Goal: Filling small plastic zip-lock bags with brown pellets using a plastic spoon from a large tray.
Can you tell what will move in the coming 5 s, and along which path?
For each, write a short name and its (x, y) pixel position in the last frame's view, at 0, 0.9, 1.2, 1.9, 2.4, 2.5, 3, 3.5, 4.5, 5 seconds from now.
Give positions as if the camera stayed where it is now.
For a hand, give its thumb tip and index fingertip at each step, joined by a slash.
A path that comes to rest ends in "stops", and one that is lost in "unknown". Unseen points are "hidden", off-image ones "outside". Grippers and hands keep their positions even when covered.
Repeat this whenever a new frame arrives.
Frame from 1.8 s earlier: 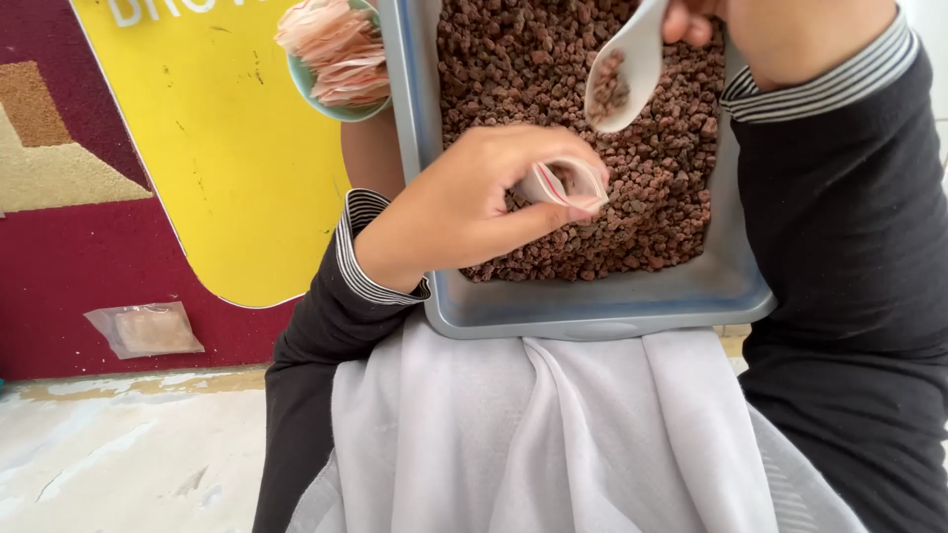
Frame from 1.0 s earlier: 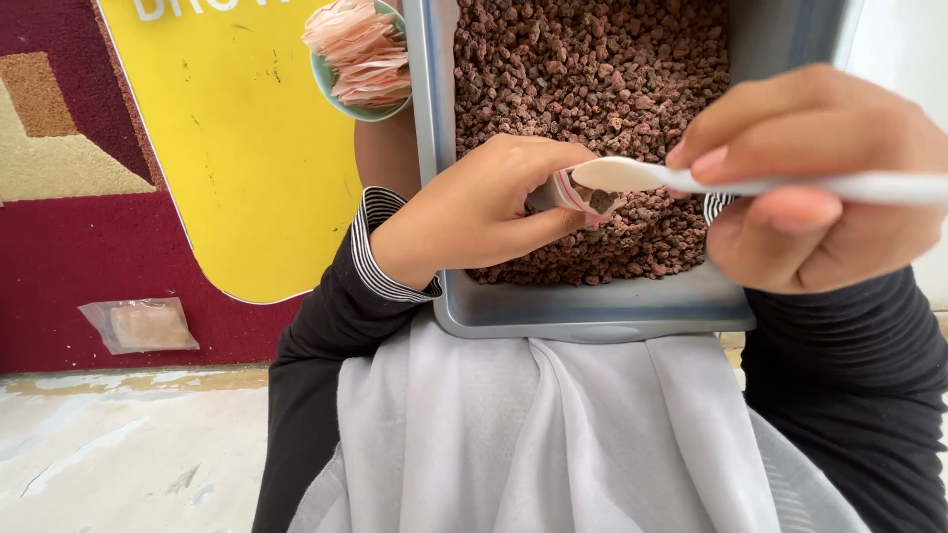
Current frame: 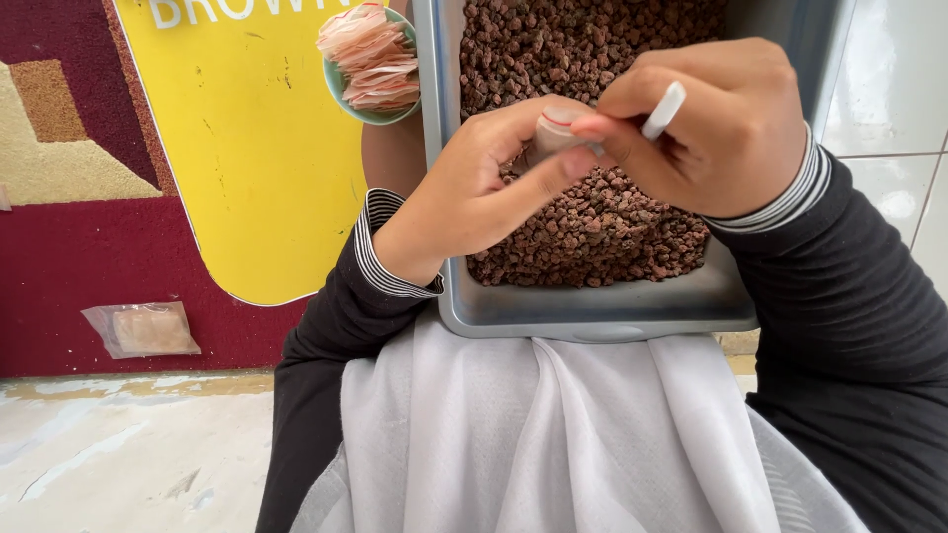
white plastic spoon: (661, 116) (583, 55) (599, 59) (680, 54) (714, 124) (720, 125) (720, 176) (678, 91) (655, 65) (644, 80)
small zip-lock bag with red stripe: (563, 136) (563, 110) (567, 124) (575, 195) (577, 191) (578, 192) (576, 184) (571, 149) (555, 121) (557, 117)
left hand: (587, 165)/(605, 146) (563, 123)/(608, 77) (582, 139)/(600, 119) (599, 227)/(600, 198) (600, 227)/(592, 188) (599, 228)/(596, 185) (593, 218)/(604, 176) (551, 148)/(598, 105) (536, 112)/(525, 102) (574, 161)/(588, 123)
right hand: (574, 118)/(619, 127) (569, 53)/(574, 91) (592, 10)/(592, 71) outside (826, 110)/(752, 70) (839, 113)/(758, 74) (737, 192)/(687, 153) (594, 76)/(615, 74) (595, 107)/(611, 91) (580, 142)/(610, 108)

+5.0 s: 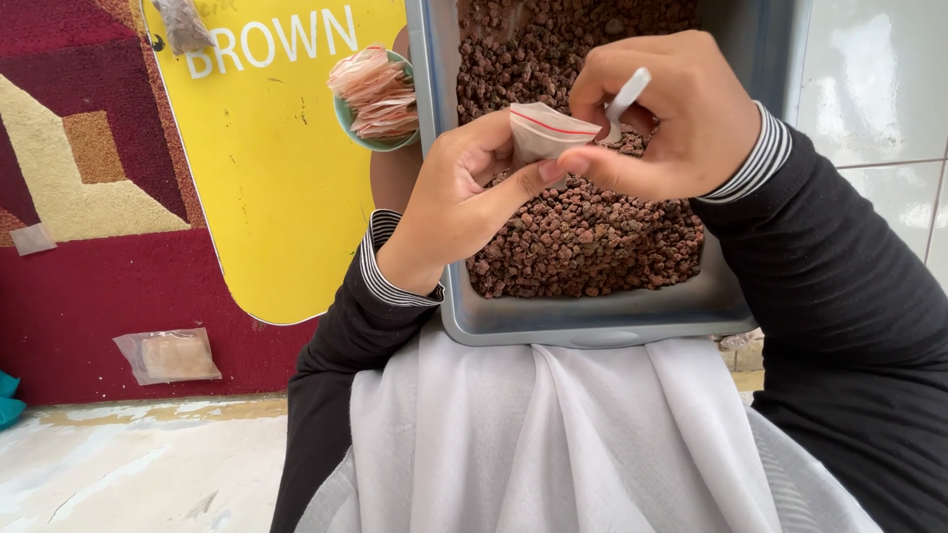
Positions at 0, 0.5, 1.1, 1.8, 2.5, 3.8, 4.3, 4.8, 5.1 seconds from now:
white plastic spoon: (622, 101) (603, 129) (651, 137) (648, 127) (649, 107) (671, 91) (653, 107) (642, 115) (639, 127)
small zip-lock bag with red stripe: (545, 136) (537, 140) (528, 145) (531, 146) (543, 142) (562, 136) (563, 145) (564, 151) (563, 156)
left hand: (562, 175)/(573, 140) (545, 173)/(565, 142) (548, 176)/(557, 151) (549, 171)/(561, 147) (540, 140)/(571, 133) (535, 144)/(532, 134) (544, 153)/(540, 139) (548, 160)/(545, 143) (552, 163)/(545, 149)
right hand: (568, 159)/(594, 127) (577, 169)/(595, 149) (593, 151)/(580, 147) (583, 151)/(577, 126) (588, 148)/(595, 121) (604, 138)/(610, 116) (599, 149)/(599, 123) (588, 158)/(593, 136) (587, 160)/(593, 141)

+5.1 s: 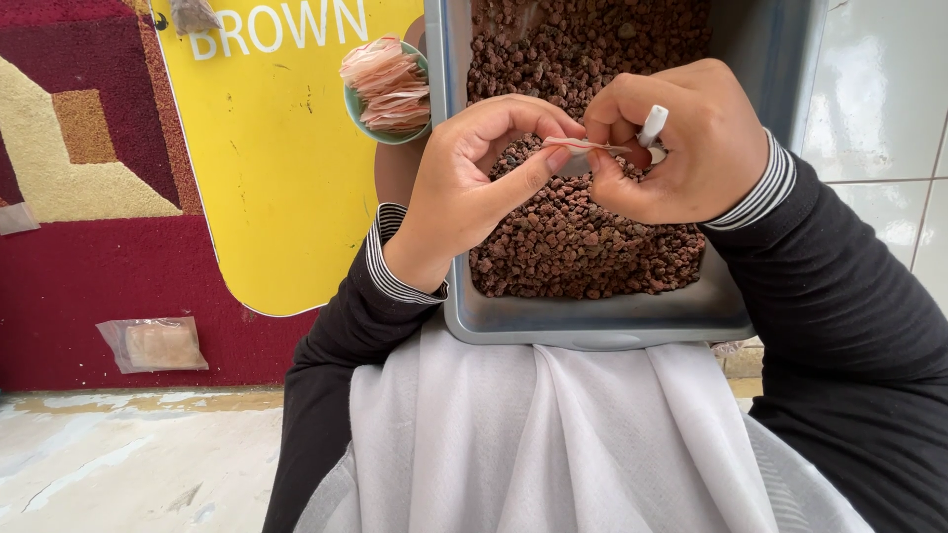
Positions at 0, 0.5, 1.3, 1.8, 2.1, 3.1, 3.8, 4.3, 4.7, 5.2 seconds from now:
white plastic spoon: (652, 130) (641, 148) (659, 139) (685, 120) (687, 117) (631, 144) (704, 106) (664, 105) (667, 132) (627, 133)
small zip-lock bag with red stripe: (576, 155) (576, 160) (584, 160) (583, 152) (581, 148) (570, 151) (584, 141) (596, 133) (598, 147) (498, 162)
left hand: (565, 162)/(559, 147) (565, 167)/(564, 156) (568, 167)/(561, 158) (555, 157)/(546, 154) (555, 153)/(546, 144) (582, 185)/(593, 138) (582, 192)/(590, 149) (576, 188)/(589, 158) (589, 192)/(587, 119) (493, 205)/(458, 129)
right hand: (598, 162)/(606, 142) (587, 167)/(588, 150) (608, 169)/(614, 150) (628, 157)/(632, 137) (630, 154)/(635, 134) (596, 208)/(631, 206) (599, 122)/(629, 97) (585, 155)/(617, 123) (593, 169)/(618, 153) (558, 187)/(554, 165)

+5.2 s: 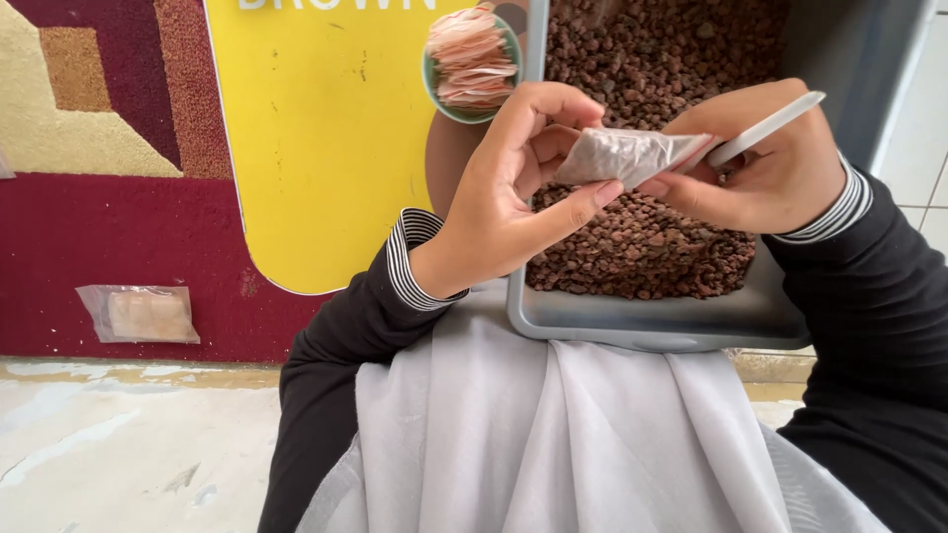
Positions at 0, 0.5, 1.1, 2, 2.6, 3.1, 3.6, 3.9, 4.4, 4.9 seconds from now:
white plastic spoon: (745, 139) (589, 49) outside outside outside outside outside outside (489, 23) (457, 71)
small zip-lock bag with red stripe: (628, 157) (409, 92) (263, 4) outside outside outside outside outside stops
left hand: (605, 201)/(592, 118) (410, 161)/(394, 113) (268, 76)/(255, 59) outside outside outside outside outside (399, 89)/(380, 35) (426, 92)/(419, 30)
right hand: (655, 187)/(655, 164) (501, 85)/(508, 67) outside outside outside outside outside outside (487, 42)/(500, 39) (472, 55)/(473, 38)

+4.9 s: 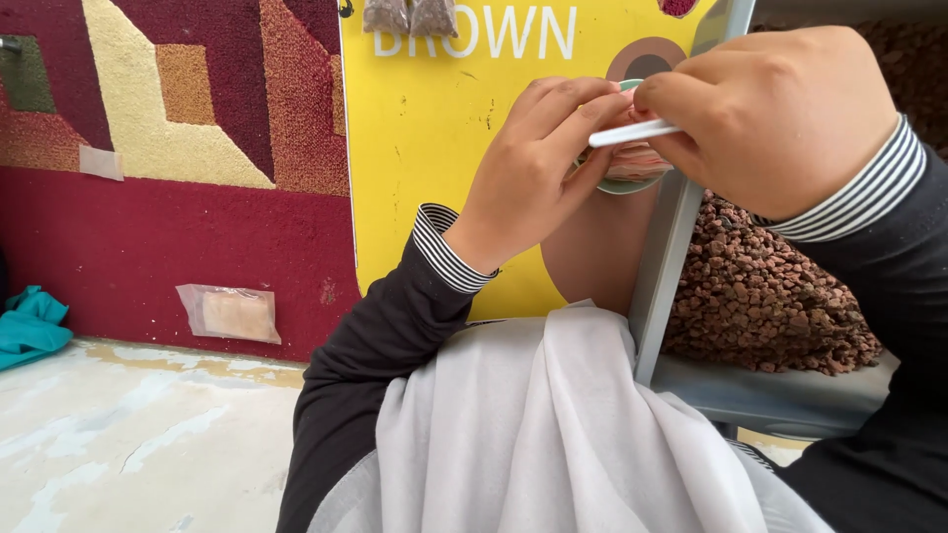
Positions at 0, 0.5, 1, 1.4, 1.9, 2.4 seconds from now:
white plastic spoon: (644, 130) (720, 150) outside outside outside outside
small zip-lock bag with red stripe: hidden hidden (763, 213) (894, 285) (789, 261) (787, 260)
left hand: (607, 151)/(629, 95) (618, 138)/(621, 112) (679, 222)/(727, 151) (853, 288)/(851, 277) (808, 270)/(778, 250) (821, 288)/(798, 216)
right hand: (666, 115)/(673, 99) (695, 114)/(692, 97) (864, 195)/(883, 199) outside outside outside/(912, 261)

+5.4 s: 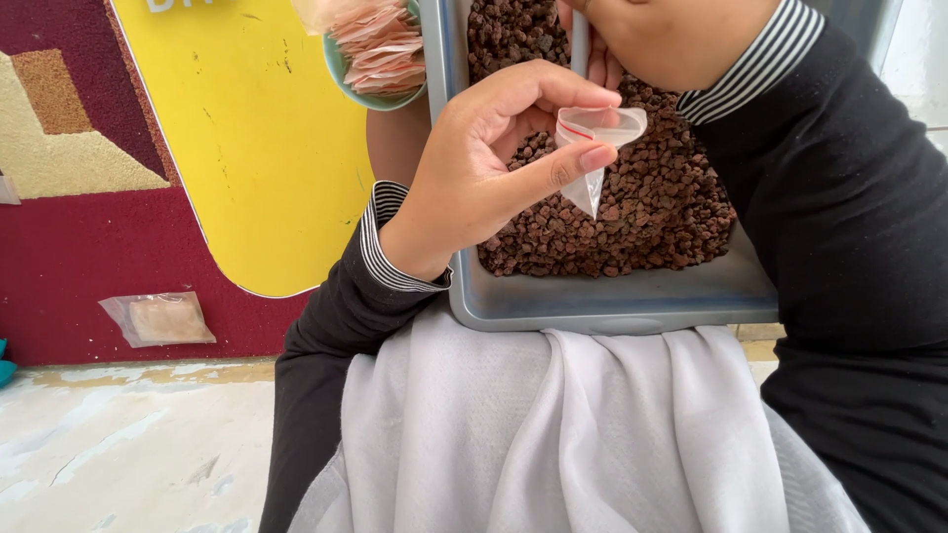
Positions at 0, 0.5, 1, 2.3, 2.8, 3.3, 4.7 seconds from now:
white plastic spoon: hidden hidden (686, 55) hidden (647, 84) (608, 71) hidden
small zip-lock bag with red stripe: (592, 152) (606, 220) (592, 196) (601, 139) (593, 148) (596, 143) (596, 195)
left hand: (603, 162)/(607, 112) (609, 249)/(608, 204) (612, 208)/(606, 153) (597, 171)/(617, 116) (599, 183)/(623, 122) (597, 193)/(620, 107) (604, 230)/(602, 183)

